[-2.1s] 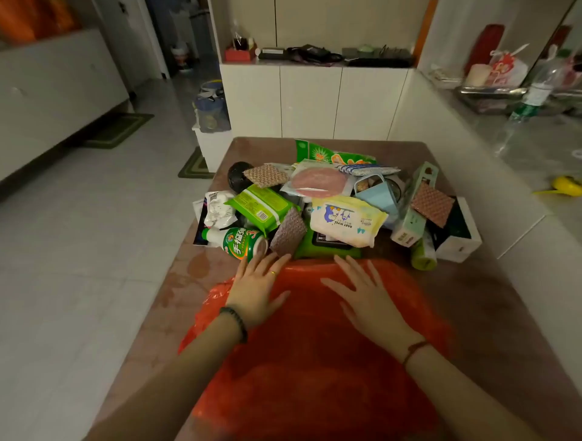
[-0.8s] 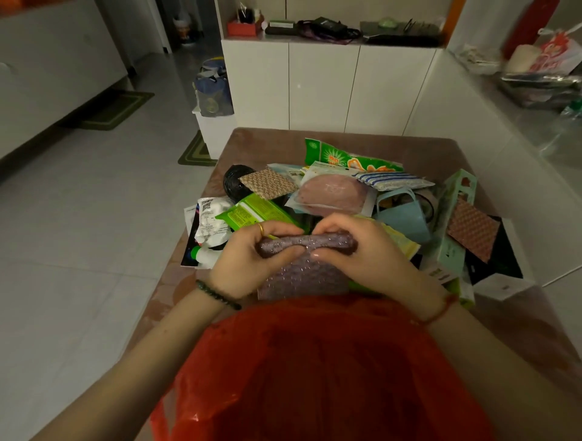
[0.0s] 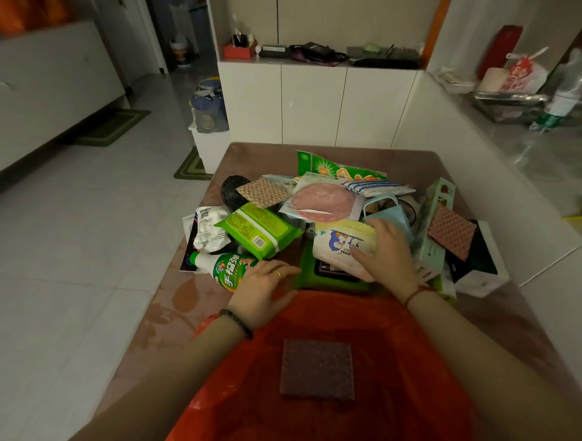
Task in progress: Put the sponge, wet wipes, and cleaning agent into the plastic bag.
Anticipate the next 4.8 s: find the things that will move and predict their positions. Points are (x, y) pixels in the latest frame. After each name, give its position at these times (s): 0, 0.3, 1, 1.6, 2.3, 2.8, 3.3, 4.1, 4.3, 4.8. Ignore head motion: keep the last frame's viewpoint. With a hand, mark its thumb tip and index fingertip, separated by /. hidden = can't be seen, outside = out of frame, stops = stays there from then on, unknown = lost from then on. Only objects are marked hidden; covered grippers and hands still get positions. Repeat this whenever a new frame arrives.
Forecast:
red plastic bag: (323, 373) (321, 373) (318, 390) (314, 382) (314, 384) (314, 384) (314, 384) (319, 352) (321, 362) (325, 390)
yellow baby wipes pack: (346, 247) (345, 251) (349, 309) (253, 374) (256, 362) stops
green wipes pack with white seam: (259, 230) (259, 230) (259, 230) (259, 230) (257, 230) (296, 318) (321, 369) (319, 360) stops
green wipes pack with black lid: (332, 271) (332, 271) (332, 271) (332, 271) (332, 271) (332, 271) (332, 271) (330, 264) (333, 232) (361, 354)
left hand: (297, 289)/(299, 267) (296, 309)/(293, 290) (273, 301)/(267, 304) (273, 274)/(273, 287) (258, 228)/(247, 230) (293, 291)/(288, 276) (321, 357)/(307, 320) (312, 289)/(303, 291) (312, 285)/(301, 290) (329, 281)/(324, 291)
right hand: (351, 249)/(364, 223) (336, 257)/(361, 234) (357, 265)/(375, 279) (277, 340)/(283, 347) (270, 228)/(291, 237) (315, 344)/(311, 309) (334, 372)/(343, 356) (324, 289)/(313, 242) (322, 251)/(334, 210) (341, 341)/(353, 302)

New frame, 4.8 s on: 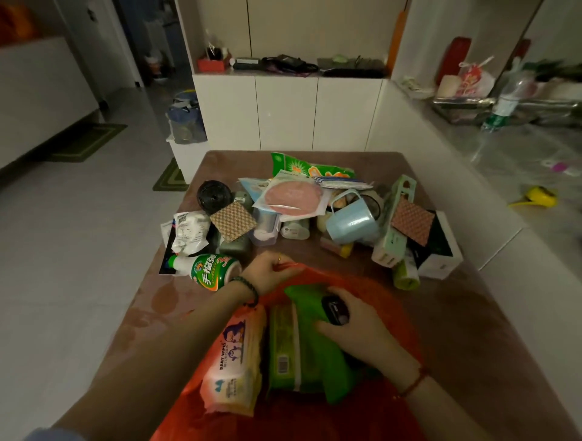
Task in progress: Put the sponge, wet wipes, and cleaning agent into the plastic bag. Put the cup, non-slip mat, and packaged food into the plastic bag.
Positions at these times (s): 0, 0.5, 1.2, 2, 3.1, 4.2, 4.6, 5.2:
red plastic bag: (296, 364) (294, 356) (250, 337) (277, 360) (291, 317) (274, 368) (278, 362) (282, 370)
green wipes pack with black lid: (329, 332) (358, 351) (359, 348) stops
green and white cleaner bottle: (206, 270) (206, 270) (199, 268) (194, 357) hidden (186, 351) stops
light blue cup: (351, 220) (351, 220) (351, 220) (351, 220) (347, 220) (262, 346) (294, 341) (309, 399)
left hand: (300, 270)/(295, 278) (297, 273)/(298, 274) (205, 316)/(207, 303) (178, 296)/(178, 288) (310, 234)/(301, 217) (240, 286)/(251, 287) (282, 294)/(287, 293) (333, 386)/(338, 363)
right hand: (311, 321)/(322, 287) (319, 328)/(321, 322) (201, 289)/(206, 255) (174, 341)/(196, 336) (355, 222)/(368, 203) (337, 341)/(331, 289) (352, 299)/(350, 266) outside

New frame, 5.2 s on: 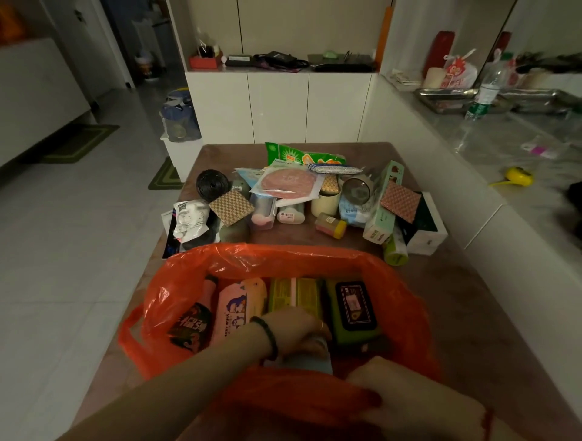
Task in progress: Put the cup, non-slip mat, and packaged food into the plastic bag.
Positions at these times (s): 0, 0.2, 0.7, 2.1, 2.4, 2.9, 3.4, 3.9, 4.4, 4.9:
red plastic bag: (282, 332) (278, 327) (289, 288) (289, 288) (289, 288) (289, 288) (289, 288) (289, 288) (293, 341) (288, 322)
light blue cup: (307, 358) (309, 345) hidden hidden hidden hidden hidden hidden hidden hidden
pink scouring sponge: (400, 202) (400, 202) (392, 200) (273, 211) (274, 223) (273, 228) (271, 233) hidden hidden hidden
blue striped sponge: (334, 169) (334, 169) (334, 169) (325, 137) (287, 182) (237, 208) (252, 219) (243, 220) hidden hidden
packaged round pink mat: (288, 183) (288, 183) (288, 183) (288, 183) (288, 183) (290, 186) (275, 178) (295, 276) (298, 330) (259, 301)
left hand: (329, 343)/(333, 326) (332, 326)/(335, 307) (336, 202)/(341, 200) (271, 186)/(273, 186) (264, 165)/(286, 173) (239, 199)/(235, 198) (236, 181)/(254, 184) (264, 237)/(267, 232) (253, 263)/(259, 248) (202, 233)/(197, 247)
right hand: (337, 420)/(329, 426) (352, 388)/(338, 371) (371, 204)/(387, 188) (332, 139)/(331, 132) (307, 166)/(309, 159) (304, 196)/(294, 177) (307, 159)/(292, 157) (323, 299)/(285, 265) (299, 318)/(288, 301) (256, 280)/(260, 276)

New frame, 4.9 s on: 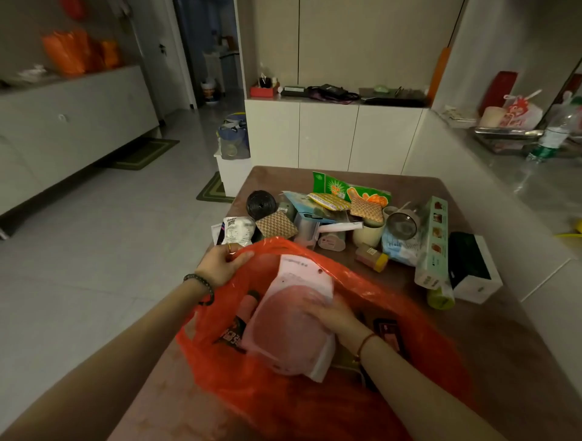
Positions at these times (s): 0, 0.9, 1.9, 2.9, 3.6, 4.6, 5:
packaged round pink mat: (289, 323) (280, 354) stops
brown woven sponge: (276, 226) (276, 224) (290, 207) (296, 214) (293, 272) (354, 306) hidden
yellow striped sponge: (329, 202) (329, 202) (324, 195) (309, 196) (310, 202) (363, 319) (363, 319)
orange woven sponge: (366, 210) (366, 210) (366, 210) hidden (319, 254) (386, 329) (386, 329)
light blue packet with black eye mask pack: (307, 207) (307, 207) (307, 207) (307, 207) (307, 207) (307, 207) (318, 201)
left hand: (252, 251)/(247, 263) (270, 227)/(268, 235) (287, 219)/(291, 212) (300, 192)/(305, 195) (315, 239)/(302, 223) (335, 245)/(347, 239) (307, 204)/(291, 202)
right hand: (296, 303)/(299, 299) (290, 229)/(293, 235) (334, 200)/(332, 200) (367, 200)/(366, 192) (375, 311)/(394, 268) (414, 271)/(400, 257) (333, 223)/(339, 193)

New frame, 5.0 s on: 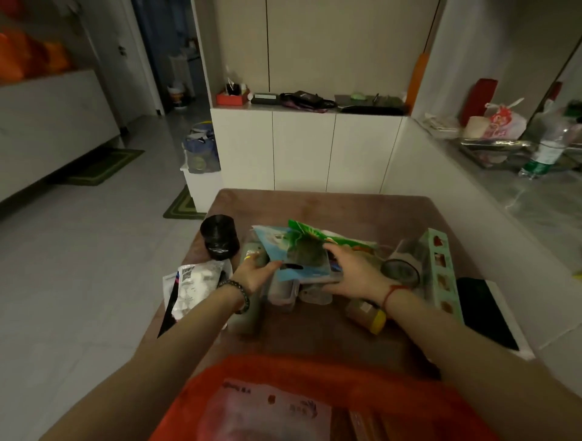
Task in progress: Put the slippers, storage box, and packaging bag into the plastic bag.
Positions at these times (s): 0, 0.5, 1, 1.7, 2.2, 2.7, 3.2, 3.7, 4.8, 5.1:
red plastic bag: (314, 405) (314, 405) (314, 405) (314, 405) (314, 405) (314, 405) (307, 416) (304, 408) (264, 394) (245, 410)
light blue packet with black eye mask pack: (296, 253) (289, 255) (283, 300) (260, 381) outside outside (362, 397) (266, 377) (238, 387) (238, 387)
packaged black eye mask: (333, 255) (333, 255) (345, 262) (375, 280) outside outside (363, 242) hidden hidden hidden
green perforated storage case: (247, 291) (247, 291) (247, 291) (247, 291) (247, 291) (247, 291) (247, 291) (247, 291) (247, 291) (246, 271)
left hand: (282, 259)/(262, 252) (282, 237)/(298, 248) (280, 295)/(286, 294) (243, 388)/(264, 345) outside outside (233, 335)/(213, 285) (217, 331)/(219, 341) (224, 335)/(219, 352) (222, 336)/(217, 350)
right hand: (317, 283)/(323, 239) (309, 286)/(303, 256) (298, 365)/(281, 312) (371, 287)/(362, 276) outside outside/(293, 434) (371, 405)/(383, 385) (291, 375)/(283, 359) (241, 292)/(264, 297) (223, 304)/(261, 309)

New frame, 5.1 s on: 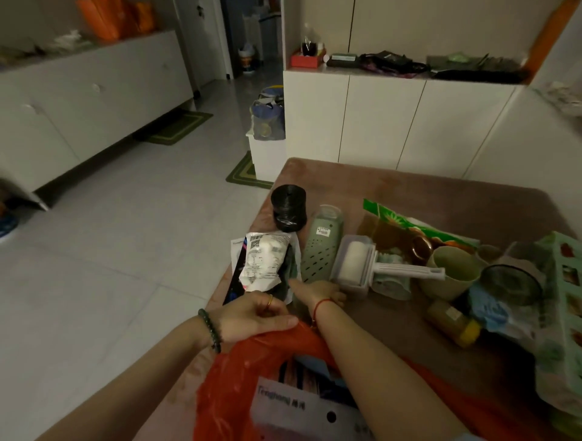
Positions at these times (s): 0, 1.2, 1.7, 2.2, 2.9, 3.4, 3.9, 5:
red plastic bag: (305, 391) (324, 406) outside outside (306, 376) (306, 376) (306, 376) outside
green perforated storage case: (320, 250) (323, 259) outside outside hidden hidden hidden outside
white printed pouch: (264, 261) (264, 261) (264, 261) (264, 261) (264, 261) (262, 262) (245, 278) outside
left hand: (296, 318)/(295, 334) (288, 303)/(294, 308) (276, 315)/(282, 329) (265, 346)/(267, 343) (228, 248)/(235, 257) (261, 240)/(263, 258) (251, 247)/(257, 257) (254, 384)/(270, 384)
right hand: (290, 279)/(327, 290) (313, 273)/(334, 290) outside outside (268, 239)/(277, 247) (265, 252)/(269, 247) (239, 253)/(254, 240) outside

